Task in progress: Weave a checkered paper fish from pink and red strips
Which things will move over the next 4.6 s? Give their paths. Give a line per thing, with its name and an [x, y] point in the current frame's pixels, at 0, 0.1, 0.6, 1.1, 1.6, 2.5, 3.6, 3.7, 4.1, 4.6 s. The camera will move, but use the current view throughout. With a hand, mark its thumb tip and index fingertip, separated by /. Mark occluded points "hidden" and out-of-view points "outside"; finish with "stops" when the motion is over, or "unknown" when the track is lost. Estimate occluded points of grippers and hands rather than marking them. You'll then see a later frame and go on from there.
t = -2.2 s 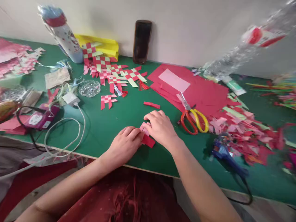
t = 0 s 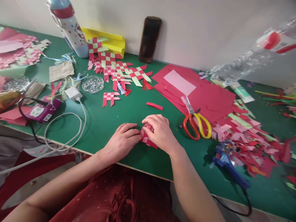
left hand: [139, 140]/[143, 138] [138, 138]/[143, 138] [143, 137]/[152, 132] [139, 127]/[148, 130] [139, 127]/[149, 129] [140, 142]/[135, 138] [146, 144]/[149, 142] [148, 143]/[149, 142] [147, 142]/[148, 142] [145, 141]/[146, 142]
right hand: [146, 126]/[143, 123] [149, 124]/[145, 117] [150, 146]/[151, 132] [154, 146]/[152, 139] [154, 146]/[151, 138] [151, 148]/[148, 141] [157, 149]/[158, 144] [156, 148]/[158, 144] [159, 147]/[158, 150] [162, 147]/[160, 150]

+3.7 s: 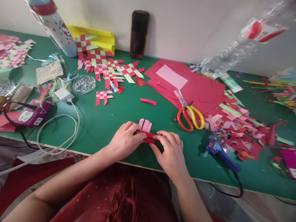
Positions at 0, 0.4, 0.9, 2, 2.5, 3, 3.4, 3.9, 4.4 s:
pink and red woven paper strips: [146, 131] [146, 132] [147, 132] [147, 135] [145, 136] [146, 139] [145, 140] [147, 141] [147, 141]
left hand: [144, 138]/[145, 137] [143, 137]/[144, 137] [140, 137]/[142, 137] [136, 133]/[135, 135] [134, 138]/[136, 136] [139, 142]/[140, 141] [136, 140]/[138, 142] [135, 153]/[140, 145] [137, 155]/[140, 147]
right hand: [152, 142]/[153, 138] [154, 141]/[154, 144] [158, 141]/[156, 144] [153, 133]/[154, 124] [151, 137]/[152, 128] [144, 147]/[145, 141] [145, 147]/[145, 141] [152, 155]/[150, 148] [154, 155]/[151, 150]

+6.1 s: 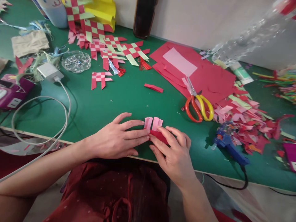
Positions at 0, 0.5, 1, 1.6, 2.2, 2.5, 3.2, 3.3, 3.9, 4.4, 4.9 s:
left hand: [138, 151]/[148, 139] [137, 153]/[147, 142] [140, 157]/[147, 142] [144, 158]/[153, 139] [144, 157]/[154, 141] [143, 158]/[154, 140] [144, 157]/[154, 140] [144, 158]/[153, 140] [148, 165]/[154, 143] stops
right hand: [153, 144]/[150, 136] [159, 144]/[157, 140] [163, 148]/[163, 147] [159, 149]/[157, 143] [159, 146]/[159, 144] [158, 141]/[158, 143] [170, 146]/[170, 146] [173, 146]/[172, 145] [171, 139]/[169, 132] [163, 133]/[158, 129] [165, 125]/[160, 120]

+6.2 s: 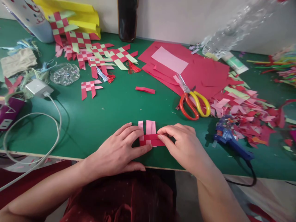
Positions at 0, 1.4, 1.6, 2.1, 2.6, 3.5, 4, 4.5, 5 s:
left hand: [145, 170]/[151, 146] [145, 151]/[147, 147] [142, 146]/[147, 145] [144, 147]/[151, 143] [143, 145]/[152, 141] [144, 145]/[153, 136] [144, 145]/[151, 141] [143, 146]/[151, 139] [144, 145]/[151, 138]
right hand: [161, 133]/[159, 138] [163, 137]/[161, 140] [162, 141]/[161, 143] [160, 136]/[158, 134] [158, 133]/[151, 130] [159, 143]/[158, 146] [160, 139]/[162, 135] [161, 134]/[158, 130] [160, 138]/[159, 130]

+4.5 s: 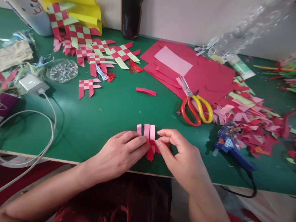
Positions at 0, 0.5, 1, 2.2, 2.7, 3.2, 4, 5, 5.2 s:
left hand: [140, 151]/[149, 145] [141, 152]/[149, 143] [143, 153]/[153, 148] [143, 152]/[152, 146] [142, 152]/[149, 146] [139, 148]/[150, 138] [140, 149]/[149, 142] [140, 148]/[145, 145] [140, 148]/[146, 143]
right hand: [160, 140]/[157, 136] [159, 144]/[158, 136] [161, 147]/[154, 136] [159, 139]/[158, 141] [162, 155]/[156, 156] [162, 156]/[156, 156] [163, 155]/[156, 156] [163, 149]/[166, 147] [160, 148]/[161, 149]

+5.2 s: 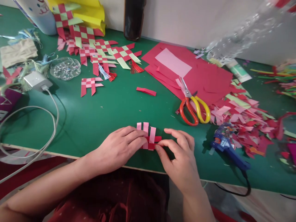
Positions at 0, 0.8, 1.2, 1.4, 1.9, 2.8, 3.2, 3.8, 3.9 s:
left hand: [139, 145]/[145, 141] [137, 144]/[149, 138] [134, 142]/[153, 133] [136, 142]/[147, 136] [138, 141]/[145, 140] [139, 141]/[154, 136] [138, 141]/[150, 136] [152, 144]/[147, 139] [150, 138]/[146, 139]
right hand: [159, 145]/[159, 146] [158, 143]/[159, 134] [159, 144]/[158, 135] [159, 142]/[158, 135] [156, 135]/[155, 135] [158, 137]/[157, 140] stops

